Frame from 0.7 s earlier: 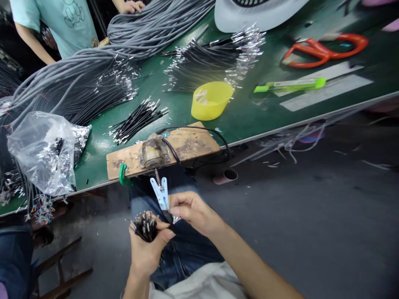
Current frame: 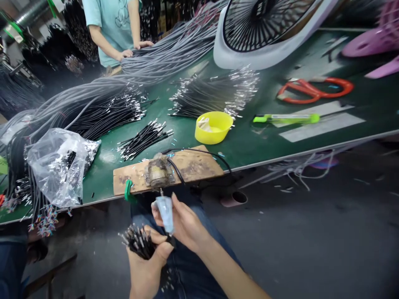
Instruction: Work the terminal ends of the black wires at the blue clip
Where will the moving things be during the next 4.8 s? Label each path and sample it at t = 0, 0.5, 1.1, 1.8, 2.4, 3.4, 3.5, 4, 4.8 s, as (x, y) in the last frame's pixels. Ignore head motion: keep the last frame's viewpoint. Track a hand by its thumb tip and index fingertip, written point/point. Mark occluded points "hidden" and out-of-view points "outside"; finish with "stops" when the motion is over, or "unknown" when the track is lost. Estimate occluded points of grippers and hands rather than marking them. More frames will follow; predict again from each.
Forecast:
bundle of short black wires with metal ends: (145, 247) (148, 257) (155, 264) (157, 266) (148, 259) (149, 262) (149, 262) (151, 267) (144, 248)
left hand: (168, 239)/(166, 243) (172, 253)/(168, 254) (169, 249)/(168, 253) (173, 252)/(169, 265) (172, 255)/(169, 254) (161, 250)/(165, 261) (161, 249)/(165, 260) (162, 251)/(165, 261) (167, 237)/(166, 239)
right hand: (171, 193)/(154, 207) (171, 242)/(177, 252) (168, 235)/(170, 253) (172, 237)/(177, 252) (168, 216)/(171, 226) (177, 228)/(175, 238) (176, 231)/(173, 245) (168, 239)/(172, 249) (165, 195)/(155, 215)

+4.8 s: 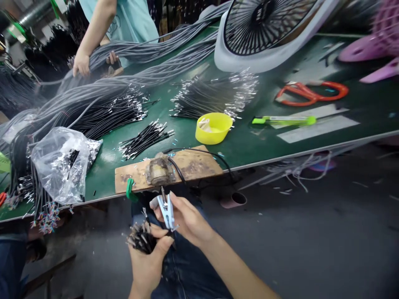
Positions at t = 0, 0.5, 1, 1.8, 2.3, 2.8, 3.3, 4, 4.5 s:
bundle of short black wires with metal ends: (146, 243) (154, 254) (159, 261) (159, 263) (150, 256) (142, 249) (158, 262) (147, 258) (151, 260)
left hand: (168, 233)/(167, 235) (172, 247)/(170, 247) (177, 254)/(174, 257) (166, 245)/(172, 259) (168, 248)/(172, 255) (161, 233)/(161, 244) (174, 249)/(176, 268) (173, 251)/(170, 255) unknown
right hand: (167, 191)/(157, 211) (170, 239)/(170, 237) (161, 244)/(165, 249) (166, 238)/(167, 245) (174, 240)/(172, 244) (169, 195)/(164, 217) (171, 232)/(172, 247) (173, 217)/(172, 224) (172, 191)/(161, 210)

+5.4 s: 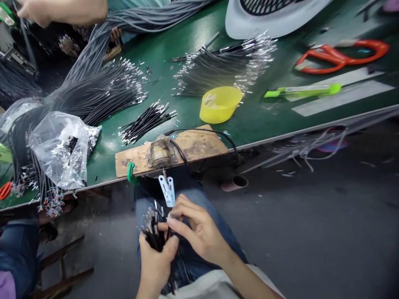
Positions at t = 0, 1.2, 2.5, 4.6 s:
left hand: (175, 232)/(167, 229) (171, 224)/(172, 233) (173, 229)/(172, 241) unknown
right hand: (169, 216)/(172, 229) (177, 215)/(175, 222) (176, 203)/(179, 216) (175, 176)/(156, 195)

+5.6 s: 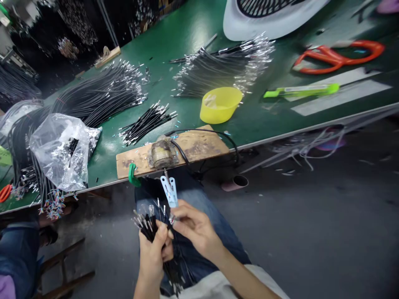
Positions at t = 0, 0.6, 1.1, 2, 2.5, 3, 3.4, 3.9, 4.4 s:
bundle of short black wires with metal ends: (155, 240) (141, 232) (147, 231) (161, 244) (163, 248) (160, 246) (161, 248) (162, 243) (151, 234)
left hand: (162, 223)/(170, 236) (167, 222)/(166, 224) (171, 222)/(172, 226) (170, 230)/(170, 229) (175, 232)/(172, 239) (163, 222)/(172, 233) (167, 226)/(171, 236) (174, 227)/(171, 238) (172, 226)/(167, 228)
right hand: (171, 221)/(171, 227) (163, 175)/(167, 194) (184, 177)/(173, 195) (168, 219)/(169, 221) (164, 223)/(169, 234) (167, 215)/(164, 225) (170, 215)/(165, 223) (175, 216)/(176, 228) (169, 184)/(174, 195)

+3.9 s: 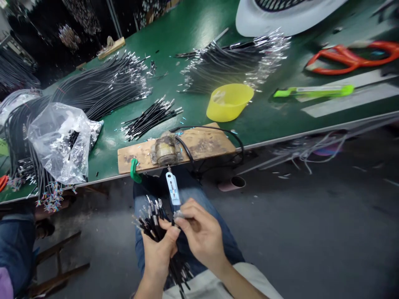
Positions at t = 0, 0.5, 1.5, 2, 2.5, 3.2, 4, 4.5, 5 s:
bundle of short black wires with metal ends: (161, 238) (151, 230) (160, 234) (162, 237) (162, 237) (146, 227) (151, 230) (155, 238) (159, 238)
left hand: (175, 223)/(170, 234) (174, 223)/(168, 225) (176, 224)/(178, 231) (167, 220)/(173, 231) (177, 224)/(175, 233) (170, 221)/(169, 222) (170, 222)/(171, 216) (174, 223)/(170, 232) (168, 219)/(175, 234)
right hand: (177, 212)/(178, 225) (173, 180)/(176, 192) (174, 210)/(177, 216) (173, 209)/(169, 218) (178, 208)/(181, 221) (178, 170)/(167, 186) (187, 194)/(186, 200) (177, 209)/(183, 225) (179, 207)/(172, 215)

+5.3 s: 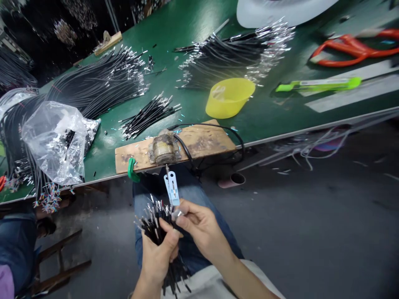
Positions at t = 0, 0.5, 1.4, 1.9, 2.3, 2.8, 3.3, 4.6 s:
bundle of short black wires with metal ends: (161, 238) (154, 233) (146, 230) (154, 233) (154, 232) (139, 233) (145, 223) (149, 228)
left hand: (176, 225)/(176, 238) (175, 224)/(172, 226) (165, 217)/(168, 221) (173, 224)/(173, 233) (169, 223)/(171, 231) (168, 224)/(165, 226) (172, 217)/(169, 219) (150, 208)/(156, 210)
right hand: (173, 213)/(181, 226) (176, 209)/(171, 214) (173, 212)/(171, 206) (175, 203)/(172, 204) (175, 218)/(176, 227) (172, 174)/(169, 191) (182, 171)/(167, 188) (167, 211)/(167, 209)

